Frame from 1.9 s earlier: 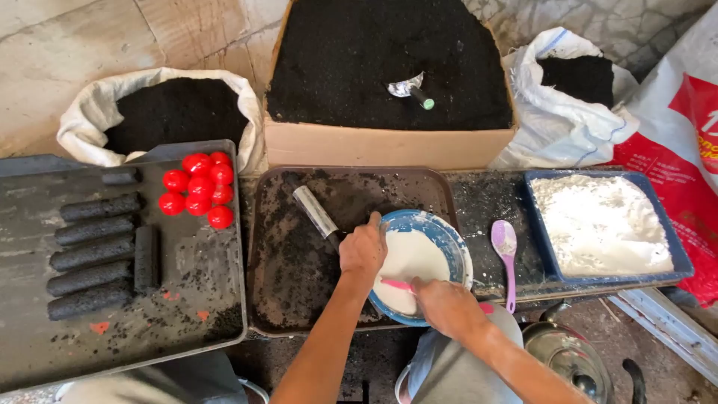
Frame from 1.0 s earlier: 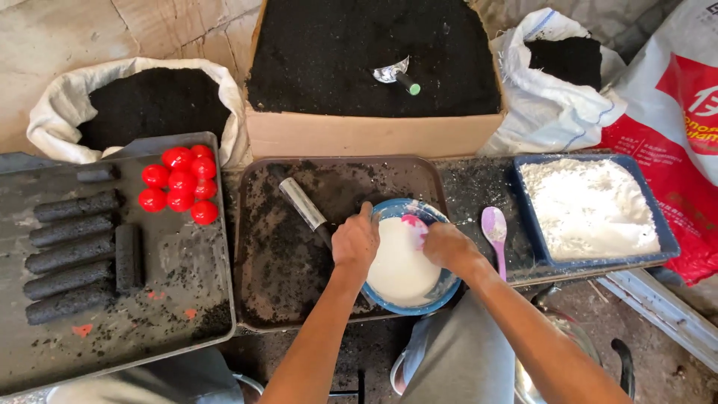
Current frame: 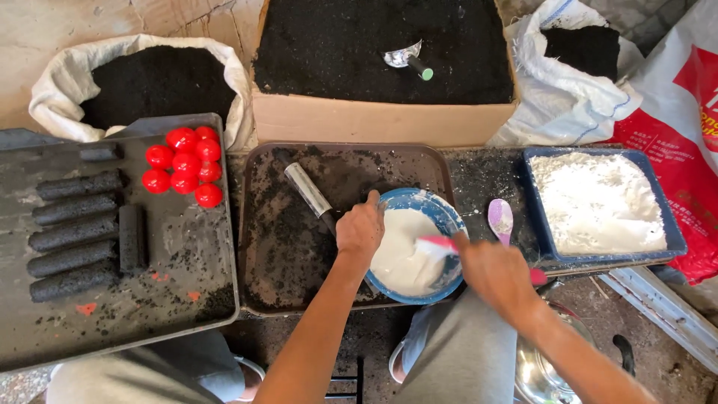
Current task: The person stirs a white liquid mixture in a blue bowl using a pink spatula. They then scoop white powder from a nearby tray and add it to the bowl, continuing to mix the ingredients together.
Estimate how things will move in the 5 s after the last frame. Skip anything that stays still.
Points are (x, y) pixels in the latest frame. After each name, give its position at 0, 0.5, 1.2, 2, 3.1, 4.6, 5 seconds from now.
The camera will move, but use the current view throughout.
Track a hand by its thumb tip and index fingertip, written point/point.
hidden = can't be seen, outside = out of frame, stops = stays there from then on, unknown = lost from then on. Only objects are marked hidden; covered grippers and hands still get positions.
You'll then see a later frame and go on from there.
pink plastic ladle-like spatula: (439, 245) (416, 223) (402, 260) (436, 224) (436, 274) (405, 257) (432, 240)
right hand: (476, 258)/(463, 247) (444, 217)/(445, 225) (404, 273)/(408, 275) (453, 233)/(454, 236) (464, 273)/(464, 277) (412, 271)/(418, 285) (464, 247)/(459, 251)

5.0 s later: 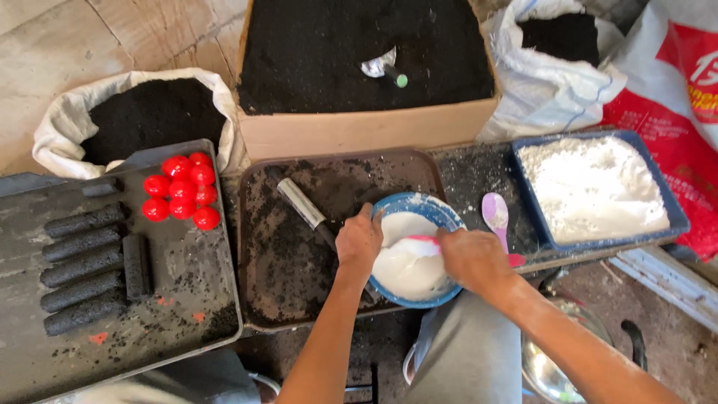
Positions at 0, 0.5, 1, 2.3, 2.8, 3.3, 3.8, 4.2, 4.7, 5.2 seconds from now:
pink plastic ladle-like spatula: (424, 241) (424, 214) (393, 237) (414, 229) (399, 273) (420, 230) (404, 221) (389, 252) (424, 234) (404, 229)
round blue bowl: (414, 249) (413, 250) (403, 248) (404, 254) stops
left hand: (380, 215)/(372, 208) (367, 247)/(358, 241) (358, 215)/(348, 207) (370, 217)/(362, 210) (370, 215)/(359, 206) (368, 218)/(363, 210) (355, 244)/(344, 235) (354, 237)/(343, 222) (357, 233)/(352, 216) (360, 233)/(355, 220)
right hand: (455, 245)/(452, 249) (442, 225)/(441, 227) (409, 248)/(409, 250) (437, 230)/(436, 233) (417, 287)/(417, 277) (441, 239)/(443, 232) (422, 236)/(423, 237) (414, 270)/(410, 270) (448, 242)/(453, 245) (425, 239)/(425, 241)

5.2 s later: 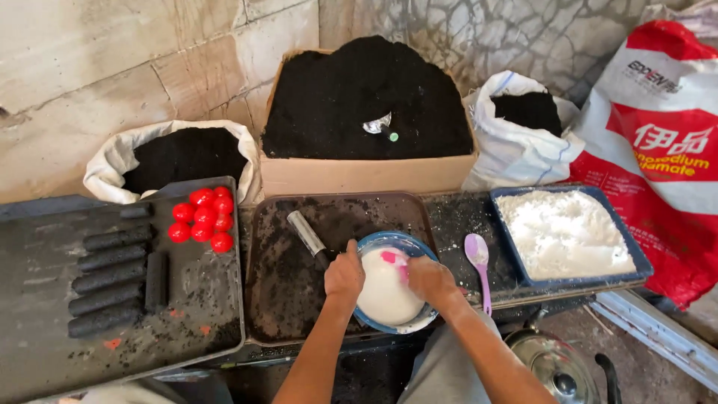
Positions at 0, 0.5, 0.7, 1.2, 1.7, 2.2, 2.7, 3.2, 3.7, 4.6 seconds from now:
pink plastic ladle-like spatula: (396, 261) (395, 303) (410, 286) (397, 260) (379, 289) (417, 279) (399, 253) (379, 275) (384, 298) (446, 242)
left hand: (356, 259)/(353, 248) (353, 262)/(352, 249) (353, 262)/(354, 248) (363, 247)/(356, 246) (362, 247)/(356, 245) (364, 251)/(357, 242) (362, 244)/(361, 244) (362, 245)/(357, 240) (364, 245)/(356, 242) (353, 281)/(347, 257)
right hand: (415, 271)/(415, 273) (425, 305)/(411, 299) (429, 287)/(433, 292) (416, 269)/(416, 273) (392, 298)/(393, 299) (436, 282)/(441, 280) (416, 258)/(416, 268) (388, 281)/(386, 282) (393, 303)/(400, 313) (459, 250)/(467, 276)

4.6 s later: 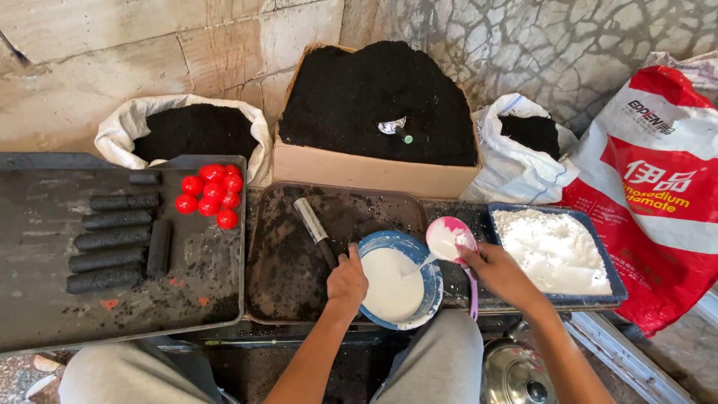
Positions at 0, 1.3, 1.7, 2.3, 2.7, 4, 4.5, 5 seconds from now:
pink plastic ladle-like spatula: (453, 241) (447, 230) (424, 244) (414, 252) (395, 254) (399, 260) (384, 295) (411, 254)
left hand: (355, 270)/(351, 247) (354, 269)/(349, 246) (355, 269)/(349, 245) (356, 274)/(350, 244) (356, 258)/(352, 242) (359, 258)/(354, 244) stops
right hand: (464, 250)/(469, 275) (460, 251)/(457, 249) (439, 258)/(442, 254) (437, 272)/(432, 264) (411, 265)/(408, 262) (412, 270)/(410, 274) (398, 308)/(400, 312) (430, 261)/(427, 267)

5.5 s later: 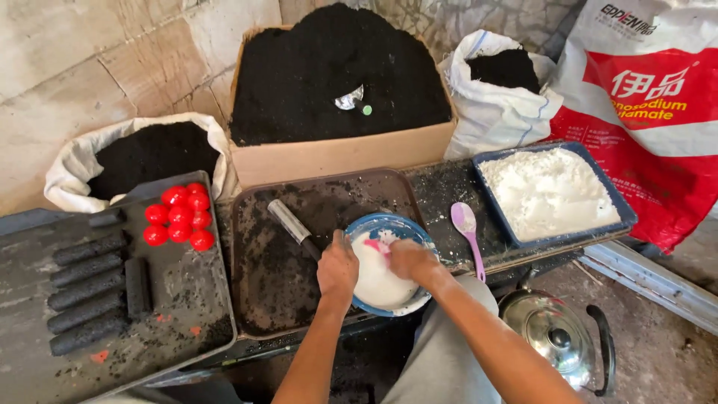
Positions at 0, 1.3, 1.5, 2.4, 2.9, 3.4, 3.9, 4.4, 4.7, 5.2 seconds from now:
pink plastic ladle-like spatula: (379, 248) (399, 244) (403, 259) (383, 279) (414, 244) (434, 185) (438, 152) (430, 164) (403, 221) (391, 230)
right hand: (389, 262)/(394, 263) (420, 234)/(424, 246) (424, 252)/(425, 257) (390, 287)/(405, 288) (424, 250)/(436, 267) (445, 186)/(459, 212) (454, 153)/(466, 183) (455, 167)/(452, 161) (426, 229)/(423, 216) (415, 239)/(413, 236)

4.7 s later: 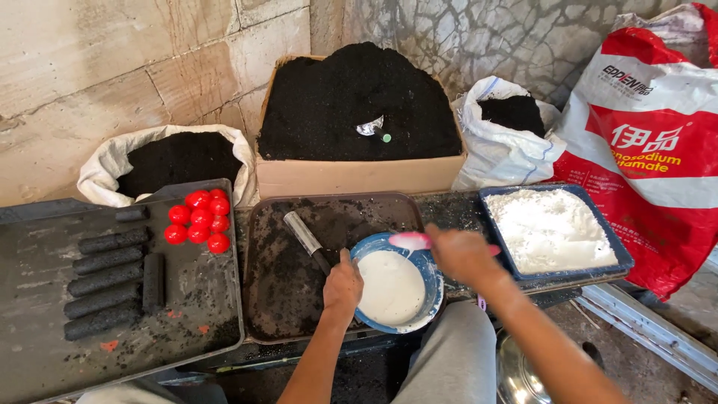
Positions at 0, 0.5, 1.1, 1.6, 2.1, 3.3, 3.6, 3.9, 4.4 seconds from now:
pink plastic ladle-like spatula: (414, 241) (399, 250) (381, 283) (406, 268) (404, 264) (398, 252) (394, 265) (377, 285) (392, 297)
right hand: (435, 250)/(433, 238) (422, 261)/(420, 258) (398, 297)/(395, 298) (436, 271)/(425, 267) (424, 264)/(425, 267) (416, 261)/(419, 265) (398, 270)/(406, 274) (384, 299)/(386, 299) (418, 290)/(415, 293)

